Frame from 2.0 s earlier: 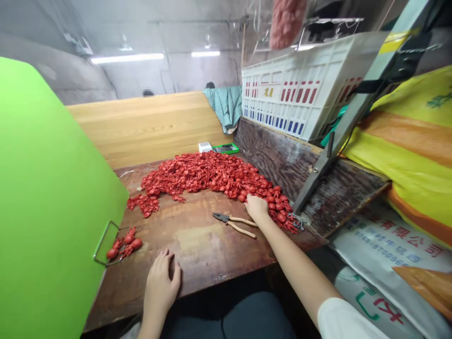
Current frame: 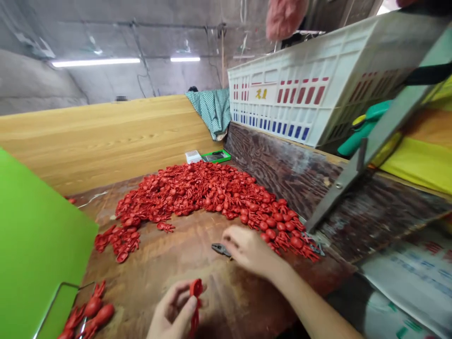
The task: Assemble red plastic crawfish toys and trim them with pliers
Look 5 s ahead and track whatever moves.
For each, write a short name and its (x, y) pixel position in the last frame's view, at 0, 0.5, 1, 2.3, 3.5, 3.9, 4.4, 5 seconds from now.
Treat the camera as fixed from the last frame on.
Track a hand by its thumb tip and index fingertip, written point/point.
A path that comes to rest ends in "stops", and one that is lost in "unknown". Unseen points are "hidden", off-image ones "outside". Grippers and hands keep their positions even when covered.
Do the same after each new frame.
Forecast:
red plastic toy half: (196, 301) (186, 228) stops
matching red plastic toy half: hidden (220, 191) (186, 219) (186, 223) stops
left hand: (191, 276)/(192, 269) (182, 223)/(181, 219) stops
right hand: (225, 240)/(224, 242) (217, 196)/(221, 197) (181, 220)/(183, 216) (185, 222)/(184, 216) stops

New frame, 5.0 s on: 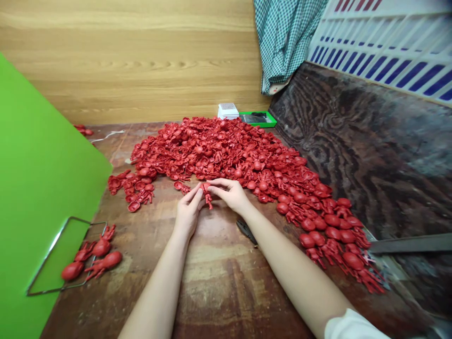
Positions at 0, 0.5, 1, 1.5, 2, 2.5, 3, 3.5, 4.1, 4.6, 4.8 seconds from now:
left hand: (203, 190)/(202, 182) (200, 190)/(201, 185) (200, 191)/(201, 185) (202, 192)/(202, 186) (204, 192)/(203, 185) (205, 195)/(205, 188) (203, 193)/(204, 188) (192, 191)/(196, 194) (207, 193)/(202, 187) (219, 198)/(211, 192) (219, 197)/(214, 199)
right hand: (206, 189)/(204, 183) (201, 197)/(200, 182) (202, 197)/(200, 182) (203, 195)/(200, 183) (204, 193)/(201, 185) (207, 190)/(201, 190) (204, 192)/(200, 189) (204, 199)/(203, 191) (211, 183)/(206, 182) (210, 185)/(207, 188) (206, 191)/(208, 192)

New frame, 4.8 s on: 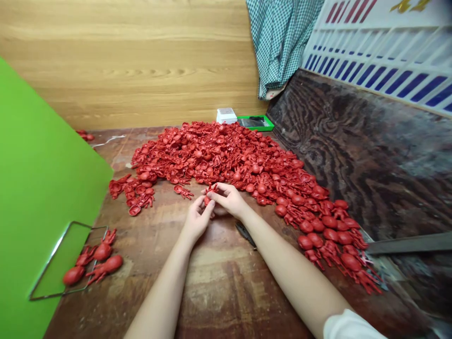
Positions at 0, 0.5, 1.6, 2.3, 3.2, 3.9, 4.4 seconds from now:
red plastic toy half: (210, 195) (208, 195) (207, 202) (193, 202) (241, 289) outside outside
matching red plastic toy half: (210, 195) (208, 195) (207, 202) (194, 202) (241, 289) outside outside
left hand: (218, 200)/(214, 203) (216, 199)/(213, 204) (202, 196)/(207, 190) (183, 187)/(193, 189) (244, 302)/(243, 280) outside outside
right hand: (206, 194)/(207, 195) (206, 191)/(204, 194) (202, 198)/(203, 204) (218, 177)/(216, 188) unknown

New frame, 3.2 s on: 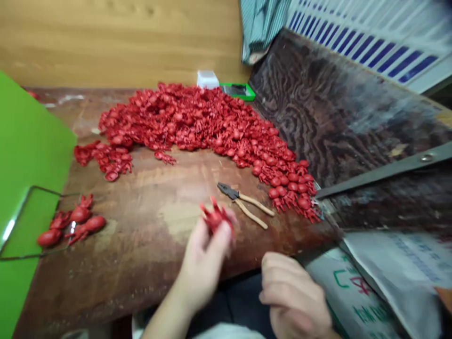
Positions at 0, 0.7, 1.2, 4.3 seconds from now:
red plastic toy half: (218, 219) (226, 286) (224, 291) (239, 304)
matching red plastic toy half: (218, 219) (226, 286) (224, 291) (239, 304)
left hand: (219, 224)/(220, 216) (236, 283)/(237, 305) (232, 287)/(238, 308) (247, 311)/(248, 307)

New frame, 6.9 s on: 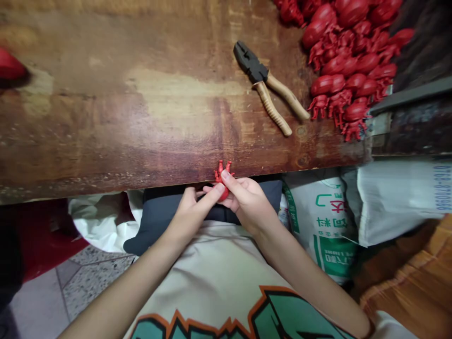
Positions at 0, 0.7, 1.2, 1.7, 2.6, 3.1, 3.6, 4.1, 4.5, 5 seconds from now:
red plastic toy half: (222, 182) (219, 174) (219, 200) (109, 246) (173, 217) (189, 237) (187, 250) (187, 231) (200, 217) (201, 208)
matching red plastic toy half: (222, 182) (219, 174) (219, 200) (109, 246) (173, 217) (189, 237) (187, 250) (187, 231) (200, 217) (201, 208)
pliers with tan handles: (264, 82) (264, 82) (264, 82) (253, 86) (221, 241) (212, 256) (204, 271) (199, 263) (201, 258) (207, 246)
left hand: (224, 183)/(217, 187) (234, 171)/(229, 180) (228, 190)/(231, 199) (122, 212)/(127, 211) (123, 247)/(193, 175) (150, 265)/(205, 221) unknown
right hand: (222, 173)/(217, 189) (210, 168)/(221, 185) (223, 188)/(220, 204) (267, 95)/(264, 95) (207, 285)/(234, 243) (213, 315)/(219, 240) (227, 297)/(226, 247) (205, 301)/(224, 251) (220, 288)/(227, 257) (218, 276)/(229, 258)

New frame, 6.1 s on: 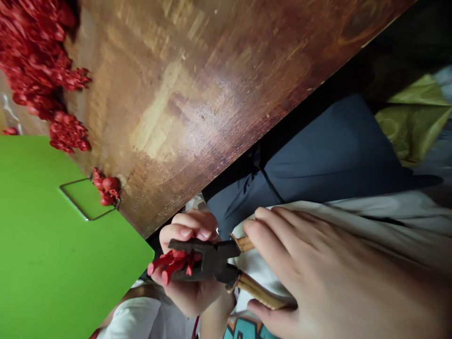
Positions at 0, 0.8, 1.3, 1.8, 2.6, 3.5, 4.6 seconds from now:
red plastic toy half: (174, 264) (164, 281) (175, 247) (151, 233) (170, 238) (143, 264) outside
matching red plastic toy half: (174, 264) (164, 281) (175, 247) (151, 233) (170, 238) (143, 264) outside
pliers with tan handles: (227, 263) (228, 278) (224, 258) (255, 258) (240, 254) (266, 74) hidden
left hand: (129, 288)/(200, 236) (148, 318)/(203, 251) (132, 250)/(186, 229) (155, 216)/(155, 238) (156, 235)/(170, 213) (132, 280)/(138, 248) outside
right hand: (250, 281)/(253, 245) (258, 270)/(259, 262) (256, 270)/(245, 248) (264, 271)/(268, 249) (261, 284)/(258, 243) (269, 134)/(286, 63) unknown

